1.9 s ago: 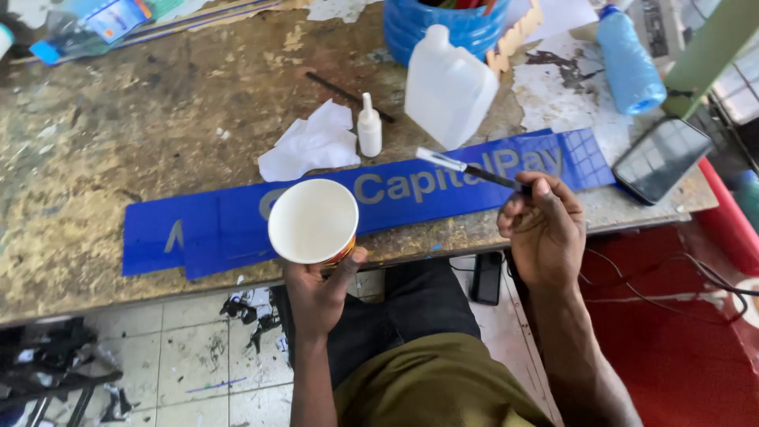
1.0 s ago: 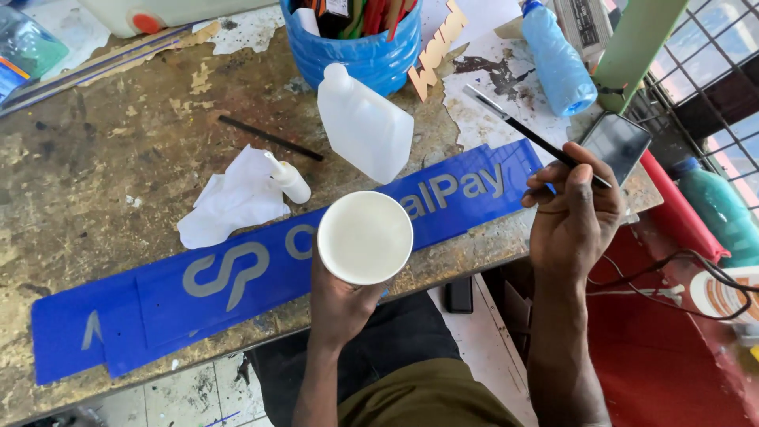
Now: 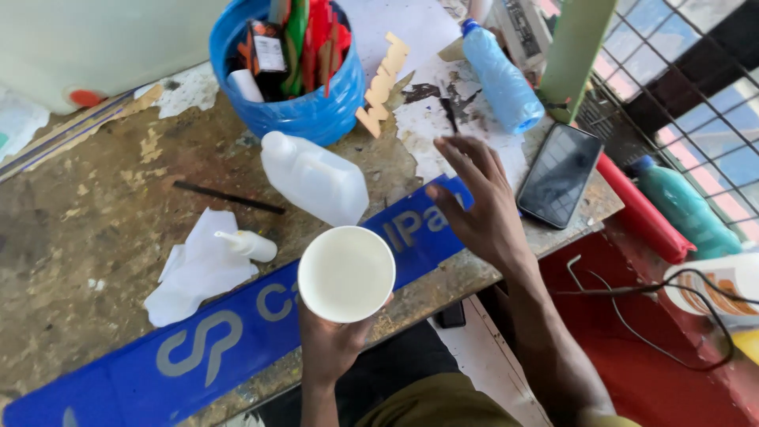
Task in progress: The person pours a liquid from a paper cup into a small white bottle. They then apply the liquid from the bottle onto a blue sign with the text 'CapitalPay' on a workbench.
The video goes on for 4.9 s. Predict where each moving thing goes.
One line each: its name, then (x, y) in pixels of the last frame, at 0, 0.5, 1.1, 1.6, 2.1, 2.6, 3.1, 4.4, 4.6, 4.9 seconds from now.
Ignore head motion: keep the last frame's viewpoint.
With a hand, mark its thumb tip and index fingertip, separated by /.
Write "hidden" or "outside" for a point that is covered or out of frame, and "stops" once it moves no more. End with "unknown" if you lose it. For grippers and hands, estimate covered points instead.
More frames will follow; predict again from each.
red paper cup with white inside: (346, 274) (359, 258) (285, 215) stops
small white bottle: (259, 248) (259, 248) (236, 262) (258, 331) (267, 359) (284, 337) (279, 390) outside outside outside
white nozzle cap: (234, 240) (234, 240) (197, 263) (192, 343) (216, 357) (242, 334) hidden outside outside outside
left hand: (387, 303)/(342, 255) (317, 314)/(276, 266) (212, 266)/(210, 242) (213, 356)/(218, 319) (204, 396)/(258, 341) (224, 374)/(261, 350) (219, 380)/(255, 363) outside outside outside
right hand: (430, 188)/(436, 142) (366, 308)/(361, 227) (285, 255)/(291, 189) (279, 360)/(269, 295) (250, 422)/(249, 394) (267, 379)/(268, 342) outside outside outside outside

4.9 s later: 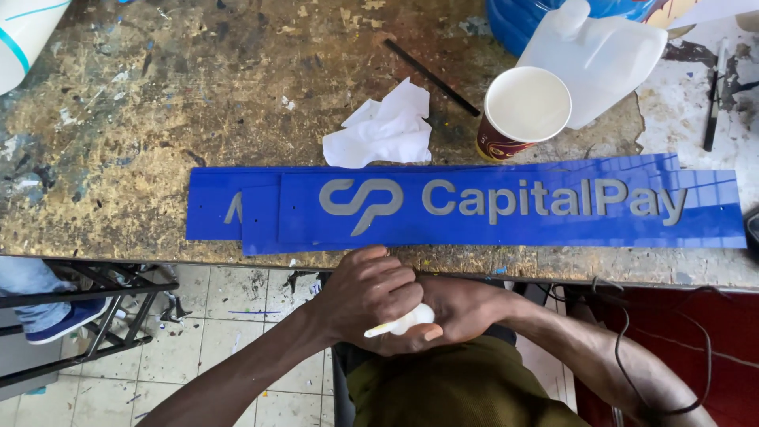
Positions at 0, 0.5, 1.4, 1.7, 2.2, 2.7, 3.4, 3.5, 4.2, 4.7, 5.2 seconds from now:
small white bottle: (417, 316) (468, 260) (416, 286) (449, 284) (439, 292) (444, 227) (498, 266) (504, 268) (499, 243) (529, 247) (493, 251)
white nozzle cap: (385, 327) (458, 242) (401, 246) (440, 266) (412, 293) (414, 228) hidden hidden hidden hidden hidden
blue CapitalPay sign: (477, 203) (477, 203) (477, 203) (477, 203) (477, 203) (477, 203) (477, 203) (477, 203) (477, 203) (486, 201) (485, 188)
left hand: (439, 331)/(397, 304) (372, 242)/(361, 209) (438, 262)/(473, 236) (477, 309)/(464, 283) (468, 306)/(422, 285) (469, 221)/(422, 226) (508, 235)/(505, 216) (525, 226)/(494, 222) (493, 198)/(476, 226) (484, 257)/(534, 229) (501, 236)/(493, 229)
right hand: (412, 338)/(419, 326) (429, 280)/(424, 276) (418, 323)/(400, 330) (439, 334)/(464, 326) (426, 320)/(432, 312) (438, 218)/(454, 242) (466, 285)/(496, 289) (472, 291)/(503, 291) (471, 262)/(474, 233) (496, 254)/(513, 251) (469, 260)/(481, 254)

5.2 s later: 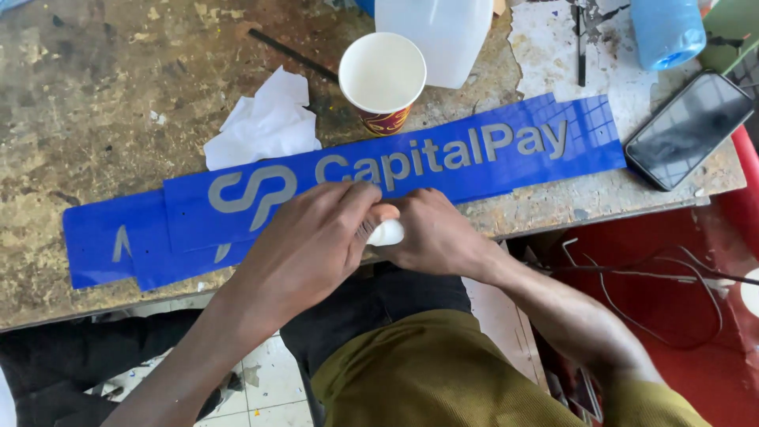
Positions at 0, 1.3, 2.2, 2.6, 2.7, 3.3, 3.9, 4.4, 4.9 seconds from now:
small white bottle: (387, 232) (364, 209) (381, 208) (370, 203) (385, 203) (383, 190) (376, 187) (321, 197) (327, 181)
white nozzle cap: hidden (333, 208) (358, 225) (344, 223) (364, 215) (309, 144) (334, 120) stops
left hand: (377, 218)/(371, 213) (346, 211)/(345, 177) (394, 221)/(367, 180) (383, 200)/(351, 212) (388, 232)/(357, 165) (324, 144)/(308, 131) (359, 214)/(335, 162) (341, 201)/(318, 168) (348, 182)/(325, 151)
right hand: (375, 245)/(387, 236) (363, 230)/(341, 200) (382, 224)/(374, 194) (384, 218)/(372, 189) (370, 219)/(378, 191) (366, 203)/(373, 170) (365, 205)/(374, 151) (393, 163)/(438, 90) (365, 130)/(403, 48)

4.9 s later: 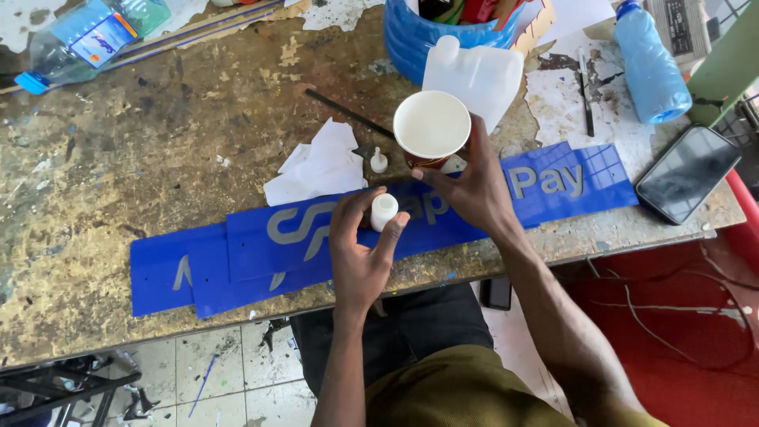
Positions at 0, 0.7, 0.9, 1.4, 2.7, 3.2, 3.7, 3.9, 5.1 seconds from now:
red paper cup with white inside: (431, 129) (430, 141) (424, 143) (411, 146) stops
small white bottle: (384, 212) (378, 187) (378, 188) (374, 190) stops
left hand: (403, 213)/(383, 187) (395, 190)/(379, 168) (392, 189)/(376, 164) (389, 192)/(367, 161) (395, 197)/(375, 163) (396, 198)/(374, 165) (395, 201)/(377, 170) stops
right hand: (414, 171)/(450, 106) (436, 163)/(445, 102) (434, 158)/(437, 100) (428, 152)/(422, 101) (428, 148)/(417, 105) (429, 147)/(415, 106) (432, 147)/(419, 106) (430, 146)/(418, 106) (439, 148)/(416, 105)

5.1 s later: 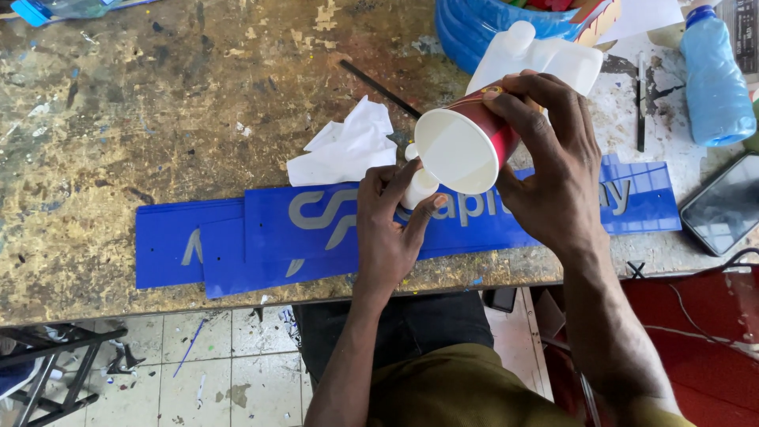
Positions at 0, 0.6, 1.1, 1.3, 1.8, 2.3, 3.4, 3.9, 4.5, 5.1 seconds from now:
red paper cup with white inside: (466, 144) (465, 145) (463, 146) (463, 146) (463, 147) (463, 147) (460, 150) (459, 152) (472, 153) (497, 126)
right hand: (501, 148)/(491, 98) (501, 149)/(491, 98) (501, 147)/(489, 99) (502, 149)/(490, 99) (502, 147)/(489, 100) (499, 147)/(489, 100) (495, 148)/(486, 104) (477, 158)/(487, 108) (485, 173)/(501, 110) (471, 169)/(512, 117)

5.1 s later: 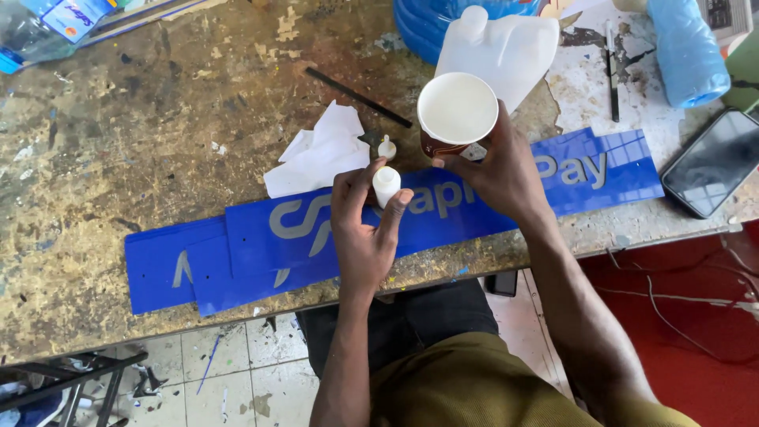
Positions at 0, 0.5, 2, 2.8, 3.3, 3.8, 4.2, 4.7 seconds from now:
small white bottle: (387, 187) (409, 191) (435, 217) (405, 243) (398, 230) (393, 232) (390, 226) (405, 221)
white nozzle cap: (387, 148) (387, 148) (401, 193) (375, 212) (370, 210) (363, 208) (358, 205) (384, 201)
left hand: (406, 190)/(382, 157) (431, 198)/(407, 156) (426, 212)/(426, 178) (396, 227)/(396, 196) (378, 220)/(386, 189) (373, 224)/(376, 184) (373, 221)/(373, 180) (416, 224)/(391, 184)
right hand: (440, 160)/(474, 104) (430, 230)/(438, 192) (423, 233)/(431, 199) (410, 262)/(405, 219) (416, 215)/(381, 212) (416, 218)/(373, 229) (400, 241)/(375, 221) (399, 240)/(402, 204)

